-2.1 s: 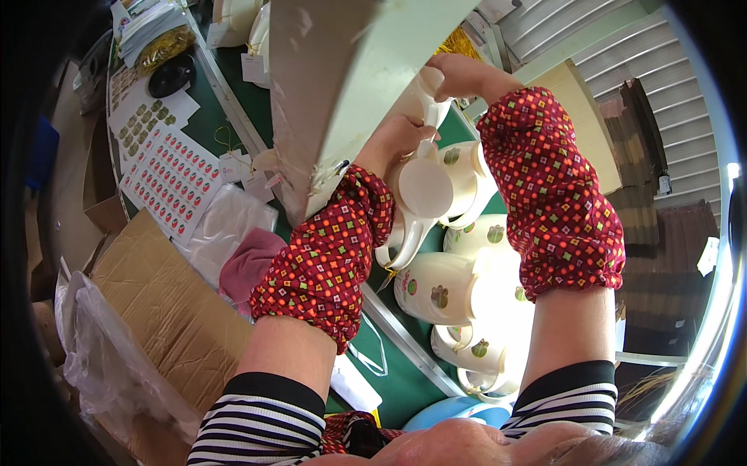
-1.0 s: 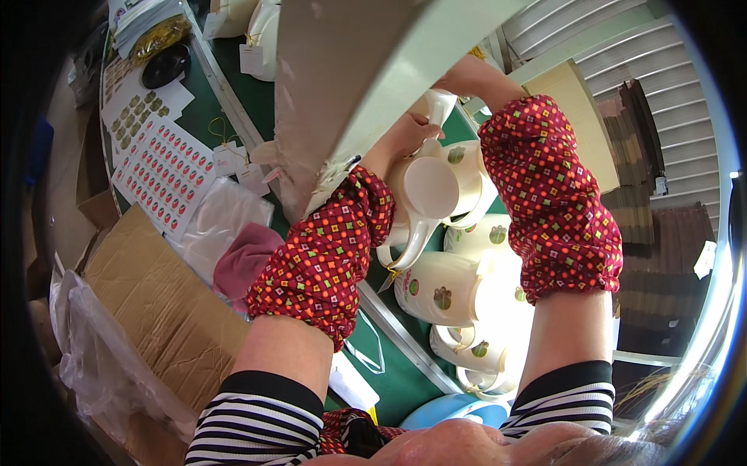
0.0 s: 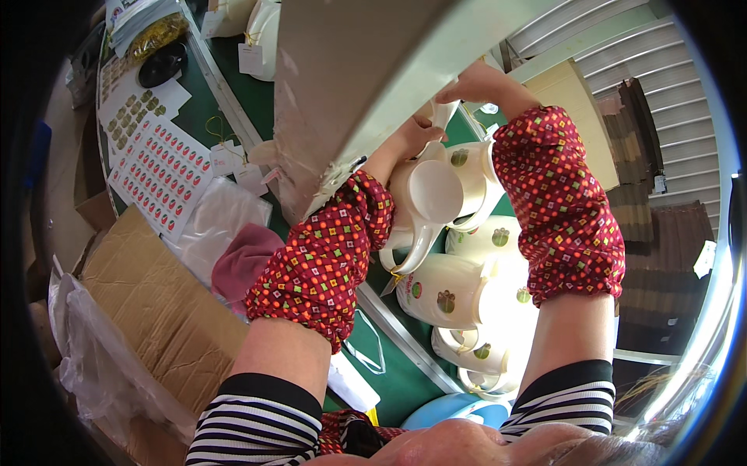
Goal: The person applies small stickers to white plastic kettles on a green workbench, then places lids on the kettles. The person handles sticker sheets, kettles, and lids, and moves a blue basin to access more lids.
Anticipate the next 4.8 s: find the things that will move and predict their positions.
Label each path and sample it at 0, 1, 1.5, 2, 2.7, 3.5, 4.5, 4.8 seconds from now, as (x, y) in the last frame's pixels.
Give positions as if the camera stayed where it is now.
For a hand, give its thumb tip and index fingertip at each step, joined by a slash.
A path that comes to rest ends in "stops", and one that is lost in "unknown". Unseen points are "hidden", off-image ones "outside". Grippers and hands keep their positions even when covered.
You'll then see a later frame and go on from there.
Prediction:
white plastic kettle with floral print: (441, 113) (447, 126) (436, 148) (426, 128) stops
white lidded kettle with floral print: (417, 209) (417, 209) (418, 216) (390, 219) (399, 225) (407, 216) stops
large cardboard box with plastic liner: (126, 367) (126, 367) (126, 367) (126, 367) (126, 367) (126, 367) (132, 396) (136, 377)
left hand: (446, 135)/(445, 140) (453, 141)/(438, 141) (418, 166)/(406, 161) (421, 277)/(408, 271) (429, 267)/(415, 258) outside/(221, 460) outside/(166, 455) outside/(156, 454)
right hand: (431, 90)/(433, 68) (429, 94)/(439, 66) (433, 101)/(453, 79) (455, 234)/(428, 177) (426, 205)/(446, 161) (472, 460)/(504, 454) outside/(159, 449) (169, 450)/(152, 427)

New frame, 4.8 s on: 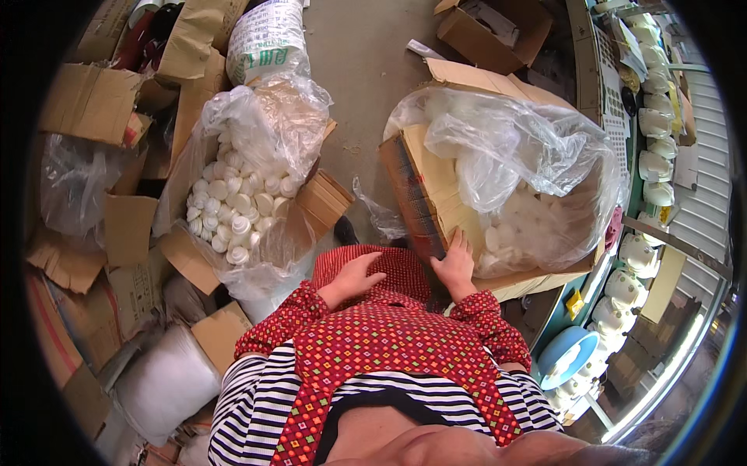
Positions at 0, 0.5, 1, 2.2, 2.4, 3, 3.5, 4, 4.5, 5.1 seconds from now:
large cardboard box with plastic liner: (504, 189) (512, 183) (537, 157) (559, 228) stops
white lidless kettle with hang tag: (654, 165) (654, 165) (654, 165) (654, 165) (654, 165) (664, 172) (670, 169) (681, 172) stops
sheet of red and green stickers: (613, 134) (613, 134) (613, 134) (613, 134) (613, 134) (613, 134) (604, 149) (613, 155) (623, 166) (644, 168)
left hand: (384, 276)/(380, 252) (276, 171)/(272, 164) (235, 4)/(232, 3) (554, 5)/(553, 6) (594, 61)/(593, 62) (654, 170)/(663, 176) (656, 153)/(663, 162) (600, 104)/(595, 103) (621, 135)/(622, 135) (649, 136)/(652, 149)
right hand: (433, 258)/(460, 228) (440, 256)/(452, 238) (442, 117)/(431, 105) (576, 116)/(576, 119) (601, 131)/(600, 136) (612, 155)/(606, 163) (602, 158)/(608, 182) (612, 177)/(608, 177) (622, 185)/(619, 183) (651, 190)/(650, 197)

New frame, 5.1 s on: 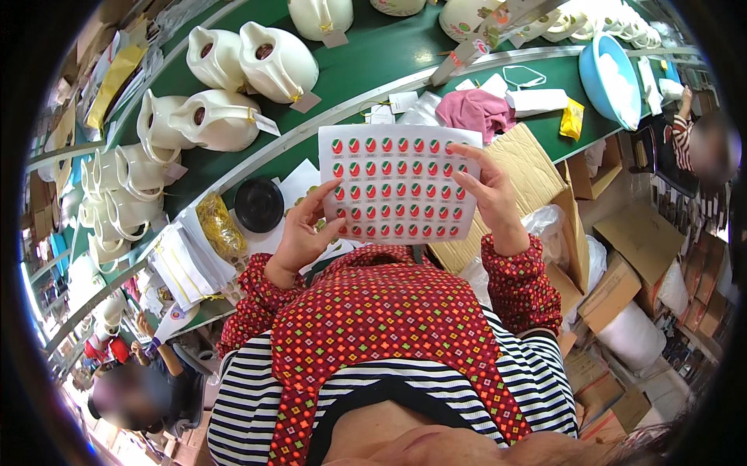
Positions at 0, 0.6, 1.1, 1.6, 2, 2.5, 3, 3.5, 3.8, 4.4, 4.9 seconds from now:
sheet of red and green stickers: (399, 183) (394, 200) (396, 194) (384, 199) (376, 208) (372, 209) (369, 210) (369, 207) (369, 206) (370, 205) (376, 222)
left hand: (343, 226)/(337, 179) (338, 203)/(329, 152) (323, 192)/(322, 187) (315, 183)/(321, 185) (341, 186)/(347, 196) (339, 174)/(353, 187) (333, 169)/(347, 186) (325, 164)/(344, 184) (322, 160)/(343, 187) (315, 164)/(328, 191) (355, 191)/(370, 179)
right hand: (453, 181)/(449, 149) (451, 195)/(449, 164) (455, 191)/(455, 179) (450, 176)/(460, 157) (375, 198)/(366, 177) (381, 199)/(370, 183) (381, 201)/(369, 183) (383, 187)/(376, 167) (386, 184)/(375, 166) (394, 201)/(387, 166) (398, 204)/(394, 195)

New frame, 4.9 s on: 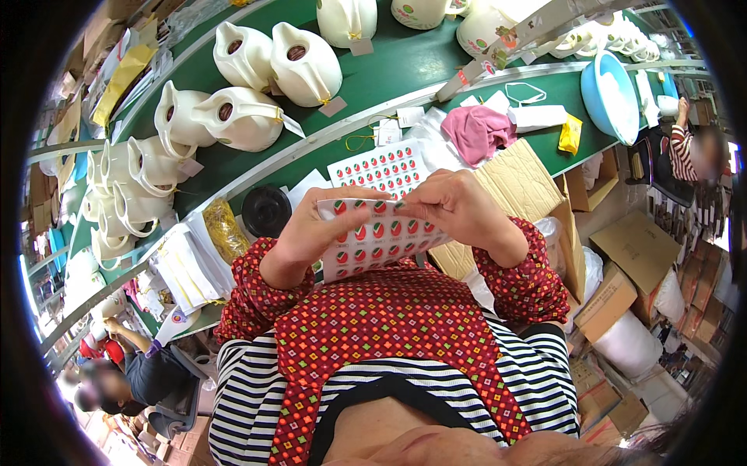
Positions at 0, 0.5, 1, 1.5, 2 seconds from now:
sheet of red and green stickers: (388, 231) (389, 214) (385, 211) (396, 201) (391, 201)
left hand: (367, 201)/(381, 190) (350, 178)/(367, 185) (353, 176)/(370, 182) stops
right hand: (407, 215)/(404, 206) (404, 199)/(402, 188) (389, 187)/(380, 165) (390, 194)/(399, 139) (382, 196)/(387, 164)

